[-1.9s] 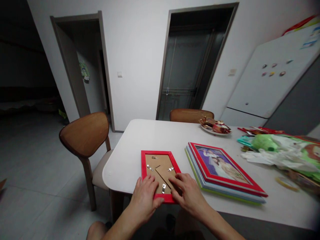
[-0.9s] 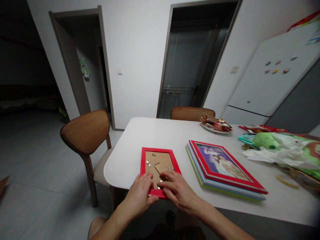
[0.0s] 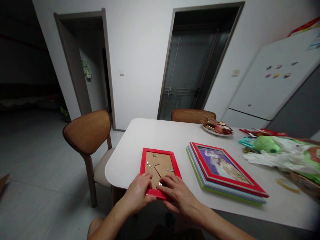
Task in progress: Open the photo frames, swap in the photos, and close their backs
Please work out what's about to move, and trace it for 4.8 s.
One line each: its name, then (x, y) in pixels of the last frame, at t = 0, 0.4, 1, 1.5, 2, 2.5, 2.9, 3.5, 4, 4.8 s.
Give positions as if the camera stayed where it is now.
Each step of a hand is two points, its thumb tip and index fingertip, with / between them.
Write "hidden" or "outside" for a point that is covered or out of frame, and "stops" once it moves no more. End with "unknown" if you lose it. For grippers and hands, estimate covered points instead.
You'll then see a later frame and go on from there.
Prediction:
red photo frame: (162, 173) (161, 174) (161, 177) (162, 176) (167, 157) (231, 159) (223, 163) (165, 136) stops
red photo frame: (223, 165) (223, 165) (223, 165) (223, 165) (223, 165) (223, 165) (224, 183) (164, 148) hidden hidden
photo of couple in red dress and dark suit: hidden hidden hidden hidden (170, 155) (232, 157) (223, 161) (165, 135) stops
light blue photo frame: (222, 189) (222, 189) (222, 189) (222, 189) (222, 189) (222, 189) (220, 188) (163, 152) hidden hidden
green photo frame: (221, 193) (221, 193) (221, 193) (221, 193) (221, 193) (221, 193) (219, 192) (164, 155) stops
left hand: (155, 199)/(154, 190) (153, 204)/(153, 192) (154, 209)/(153, 197) (160, 207)/(164, 193) (168, 164)/(160, 155) (216, 172)/(216, 163) (205, 186)/(200, 168) (154, 148)/(152, 143) (163, 146)/(152, 132) (147, 128)/(157, 146)
right hand: (164, 203)/(157, 191) (151, 169)/(148, 168) (154, 157)/(155, 160) (169, 151)/(167, 153) (175, 164)/(168, 159) (243, 159)/(236, 152) (243, 174)/(234, 169) (177, 142)/(172, 140) (170, 149)/(173, 130) (176, 128)/(174, 145)

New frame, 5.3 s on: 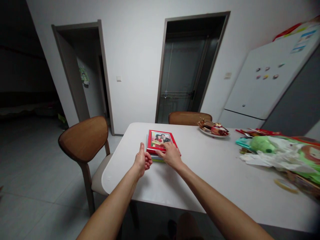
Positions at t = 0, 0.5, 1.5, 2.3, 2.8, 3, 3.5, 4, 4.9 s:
red photo frame: (161, 141) (160, 155) (165, 181) stops
brown frame backing board: hidden hidden (164, 179) (162, 180) (160, 179) (160, 179) (161, 178) (161, 178) (126, 177)
photo of couple in red dress and dark suit: (161, 140) (160, 153) hidden hidden hidden hidden hidden hidden (164, 179)
left hand: (143, 142)/(151, 158) (154, 160)/(152, 156) (190, 207)/(191, 196) (159, 212)/(155, 197) (158, 211)/(154, 198) (158, 212)/(154, 198) (158, 212)/(155, 199) (157, 211)/(155, 196) (116, 174)/(115, 168)
right hand: (159, 149)/(161, 149) (163, 163)/(163, 151) (179, 174)/(176, 167) (168, 171)/(166, 168) (155, 164)/(154, 165) (159, 162)/(158, 161) (165, 189)/(160, 186) (165, 185)/(163, 174) (179, 178)/(178, 167)

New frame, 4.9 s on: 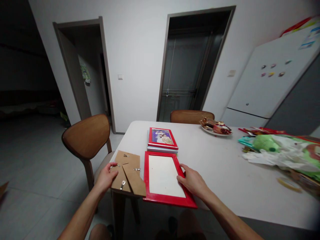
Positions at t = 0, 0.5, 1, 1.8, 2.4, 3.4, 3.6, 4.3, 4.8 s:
red photo frame: (166, 177) (171, 175) (173, 175) (172, 177) (172, 177) (172, 177) (172, 177) (171, 176) (170, 176)
photo of couple in red dress and dark suit: (165, 176) (170, 173) (146, 167) (149, 173) (144, 157) (174, 174) (172, 174) (170, 175) (169, 175)
left hand: (118, 171)/(117, 165) (166, 190)/(163, 172) (139, 174)/(136, 160) (148, 193)/(150, 176) (142, 164)/(144, 158) (164, 198)/(166, 182) (165, 199)/(168, 185) (167, 197)/(167, 184) (144, 195)/(146, 179)
right hand: (181, 175)/(180, 165) (184, 173)/(181, 158) (185, 171)/(185, 161) (170, 172)/(170, 163) (156, 162)/(155, 157) (182, 167)/(177, 159) (180, 165)/(175, 160) (177, 190)/(175, 172) (165, 181)/(165, 176)

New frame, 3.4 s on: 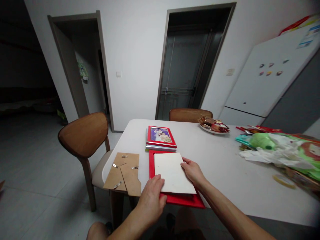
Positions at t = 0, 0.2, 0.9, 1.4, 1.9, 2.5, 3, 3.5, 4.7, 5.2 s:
brown frame backing board: (125, 173) (125, 173) (125, 173) (125, 173) (125, 169) (171, 174) (168, 174) (167, 174) (167, 176) (166, 177)
left hand: (163, 196)/(165, 180) (164, 197)/(166, 183) (166, 196)/(166, 183) (143, 194)/(145, 178) (119, 187)/(120, 173) (165, 192)/(165, 187) (166, 204)/(163, 190) (166, 203)/(162, 185) (166, 206)/(162, 190) unknown
right hand: (181, 165)/(176, 157) (179, 164)/(174, 158) (176, 188)/(173, 171) (164, 179)/(163, 175) (133, 185)/(131, 169) (184, 191)/(177, 180) (180, 178)/(175, 172) (181, 173)/(176, 173) (172, 205)/(164, 194) (175, 208)/(167, 198)

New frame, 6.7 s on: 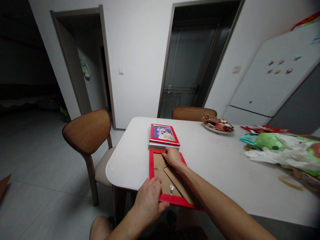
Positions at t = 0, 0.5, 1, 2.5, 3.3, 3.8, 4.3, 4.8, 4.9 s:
red photo frame: (171, 175) (171, 177) (172, 168) (220, 171) stops
red photo frame: (164, 133) (164, 133) (164, 133) (164, 134) (166, 172) (165, 178) stops
brown frame backing board: hidden hidden hidden hidden (166, 170) (165, 177) (164, 176) stops
photo of couple in red dress and dark suit: hidden hidden (175, 165) (220, 170) stops
left hand: (167, 206)/(164, 185) (171, 207)/(172, 187) (176, 189)/(160, 170) (159, 157)/(155, 152) (175, 200)/(182, 181) (180, 209)/(183, 196) (160, 209)/(159, 196) (159, 207)/(159, 192) (159, 208)/(159, 192)
right hand: (163, 153)/(164, 155) (187, 155)/(185, 153) (177, 169)/(171, 164) (165, 146)/(164, 142) (182, 161)/(170, 160) (180, 176)/(177, 166) (175, 169)/(171, 169) (165, 193)/(161, 195) (163, 189)/(160, 191)

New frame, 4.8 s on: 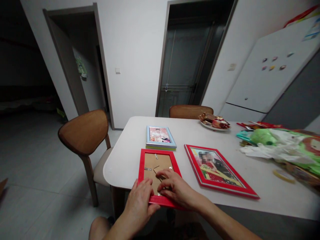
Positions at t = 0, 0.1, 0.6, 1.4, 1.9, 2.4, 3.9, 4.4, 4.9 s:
red photo frame: (161, 175) (160, 175) (160, 175) (163, 175) (167, 179) (165, 176) (169, 174) stops
brown frame backing board: (159, 173) (159, 173) (159, 174) (161, 174) (162, 171) (126, 169) (121, 170) stops
purple wedding photo: hidden hidden hidden hidden hidden (165, 175) (145, 171) (146, 170) (155, 164)
left hand: (156, 206)/(156, 191) (156, 206)/(156, 191) (157, 208)/(156, 191) (158, 208)/(158, 193) (153, 181)/(151, 165) (116, 168)/(116, 162) (128, 183)/(127, 170) (146, 192)/(149, 173) (150, 165)/(150, 158)
right hand: (162, 192)/(158, 193) (160, 188)/(157, 190) (149, 163)/(149, 166) (166, 182)/(163, 171) (168, 175)/(164, 166) (179, 172)/(179, 162) (183, 170)/(181, 162) (158, 169)/(158, 155) (165, 163)/(163, 156)

